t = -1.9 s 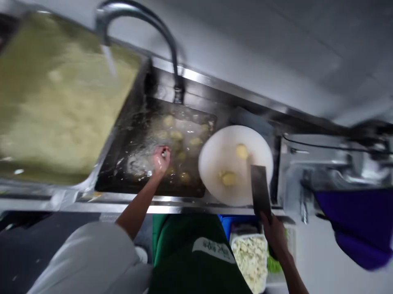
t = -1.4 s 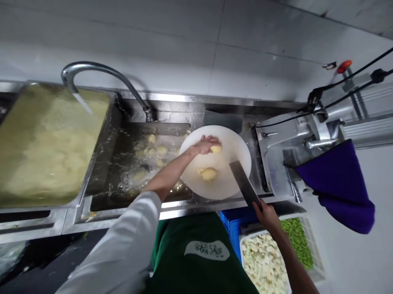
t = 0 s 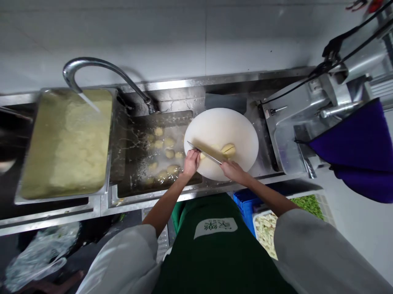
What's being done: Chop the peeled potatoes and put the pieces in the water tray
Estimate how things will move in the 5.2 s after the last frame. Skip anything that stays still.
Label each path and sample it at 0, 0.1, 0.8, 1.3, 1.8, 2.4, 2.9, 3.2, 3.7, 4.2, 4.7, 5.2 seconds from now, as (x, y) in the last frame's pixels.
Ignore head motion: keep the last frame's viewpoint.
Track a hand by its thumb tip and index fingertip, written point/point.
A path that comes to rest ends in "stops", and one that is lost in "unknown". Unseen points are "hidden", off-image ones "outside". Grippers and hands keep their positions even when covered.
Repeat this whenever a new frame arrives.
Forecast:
steel cleaver: (208, 154) (207, 154) (220, 162) (220, 162) (219, 163) (215, 164) (212, 165) (210, 166) (209, 167) (208, 167) stops
left hand: (199, 156)/(201, 154) (198, 155)/(199, 155) (203, 165)/(201, 161) (201, 165)/(201, 163) (201, 165)/(201, 163) (202, 165)/(201, 163) (202, 163)/(205, 162) (202, 164)/(204, 162) (200, 165)/(203, 163) (199, 166)/(201, 164) stops
right hand: (221, 166)/(222, 168) (222, 167)/(224, 167) (232, 180)/(233, 182) (231, 180)/(233, 182) (230, 182)/(232, 183) (228, 182)/(230, 183) (226, 184)/(227, 184) (225, 184)/(226, 184) (227, 188)/(224, 186) (226, 187)/(223, 186) (223, 187)/(222, 186) (222, 189)/(223, 188)

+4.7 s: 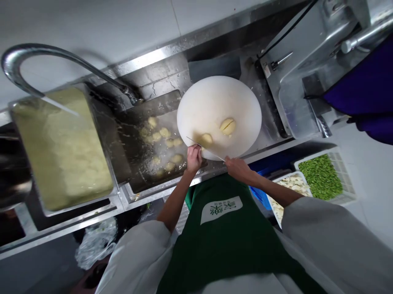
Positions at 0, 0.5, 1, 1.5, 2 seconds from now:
steel cleaver: (207, 149) (207, 150) (209, 152) (209, 151) (228, 144)
peeled potato half: (206, 141) (205, 140) (206, 140) (206, 140) (203, 134)
left hand: (199, 150)/(201, 147) (199, 151)/(201, 148) (199, 152)/(201, 149) (200, 152)/(201, 149) (168, 144)/(170, 142)
right hand: (229, 165)/(228, 164) (228, 167)/(229, 166) (229, 167)/(230, 166) (227, 166)/(229, 166) (254, 157)/(256, 154)

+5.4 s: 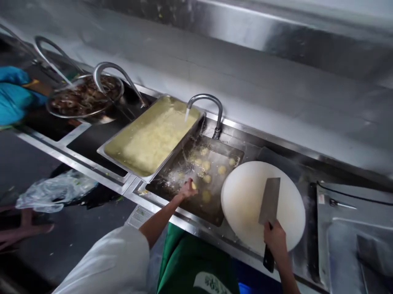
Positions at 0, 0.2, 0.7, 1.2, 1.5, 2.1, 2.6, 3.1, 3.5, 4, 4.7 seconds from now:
steel cleaver: (270, 203) (270, 201) (259, 220) (257, 221) (240, 201) (256, 206) (252, 199) (261, 230) (256, 224) (254, 223) (251, 219)
peeled potato: hidden (227, 191) (247, 205) (247, 208) (247, 207) (249, 206) (248, 206) (244, 208) (245, 216) stops
right hand: (266, 220)/(268, 224) (269, 221)/(270, 227) (269, 248)/(268, 249) (275, 254)/(276, 254) (257, 227)/(252, 224) (270, 236)/(270, 236) (264, 228)/(264, 230) (272, 266)/(272, 267) (266, 259)/(266, 261) (264, 256)/(264, 259) (260, 251)/(260, 253)

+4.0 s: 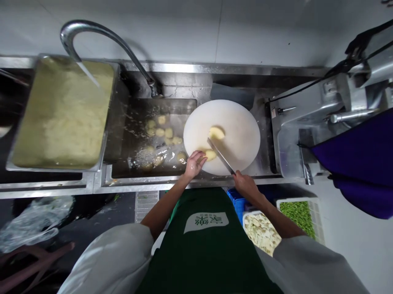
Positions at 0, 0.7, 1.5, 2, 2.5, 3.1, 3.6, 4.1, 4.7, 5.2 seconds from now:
steel cleaver: (222, 157) (218, 155) (210, 149) (219, 150) (219, 163) (218, 163) (217, 164) (215, 165) (214, 166) (218, 166)
right hand: (233, 175)/(235, 177) (229, 173)/(231, 174) (222, 168)/(224, 169) (229, 174)/(233, 176) (231, 184)/(234, 185) (231, 183)/(234, 185) (231, 184)/(233, 186) (229, 184)/(232, 185) (228, 185)/(230, 187) (233, 186)/(236, 188)

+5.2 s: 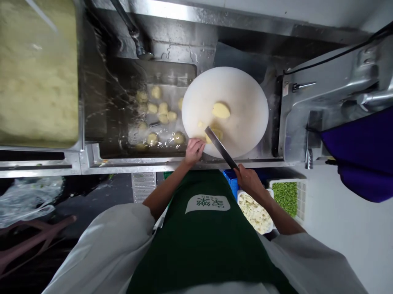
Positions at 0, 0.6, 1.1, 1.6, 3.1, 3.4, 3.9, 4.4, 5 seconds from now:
steel cleaver: (221, 149) (232, 147) (226, 160) (215, 153) (227, 143) (227, 141) (220, 137) (210, 136) (223, 138)
peeled potato: (215, 136) (215, 136) (215, 136) (215, 136) (230, 126) stops
peeled potato half: (221, 110) (221, 110) (221, 110) (222, 109) (202, 133) (202, 133) (203, 134) (203, 137) (207, 135)
left hand: (204, 145)/(204, 143) (207, 138)/(207, 133) (205, 135)/(201, 136) (215, 108)/(215, 110) (203, 110)/(208, 109) (149, 144)/(153, 139) (193, 142)/(194, 140) (200, 139)/(201, 137) (206, 141)/(206, 131)
right hand: (235, 170)/(238, 172) (243, 171)/(245, 172) (241, 177)/(243, 180) (231, 171)/(233, 171) (236, 164)/(238, 165) (237, 162)/(238, 164) (239, 153)/(243, 153) (228, 148)/(232, 150) (233, 158)/(236, 159)

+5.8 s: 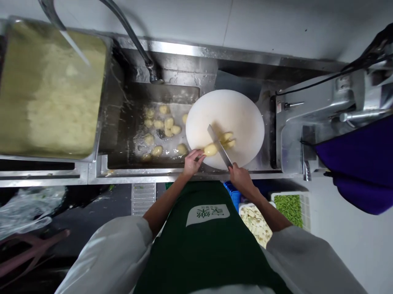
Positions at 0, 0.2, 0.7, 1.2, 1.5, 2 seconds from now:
steel cleaver: (220, 147) (217, 148) (215, 145) (213, 144) (210, 140) (206, 140)
left hand: (205, 156)/(203, 154) (205, 156)/(203, 154) (207, 154)/(207, 152) (211, 151)/(212, 151) stops
right hand: (229, 168)/(231, 170) (228, 168)/(230, 170) (225, 166)/(227, 167) (223, 165)/(225, 165) (221, 163)/(223, 164) (219, 162)/(220, 163)

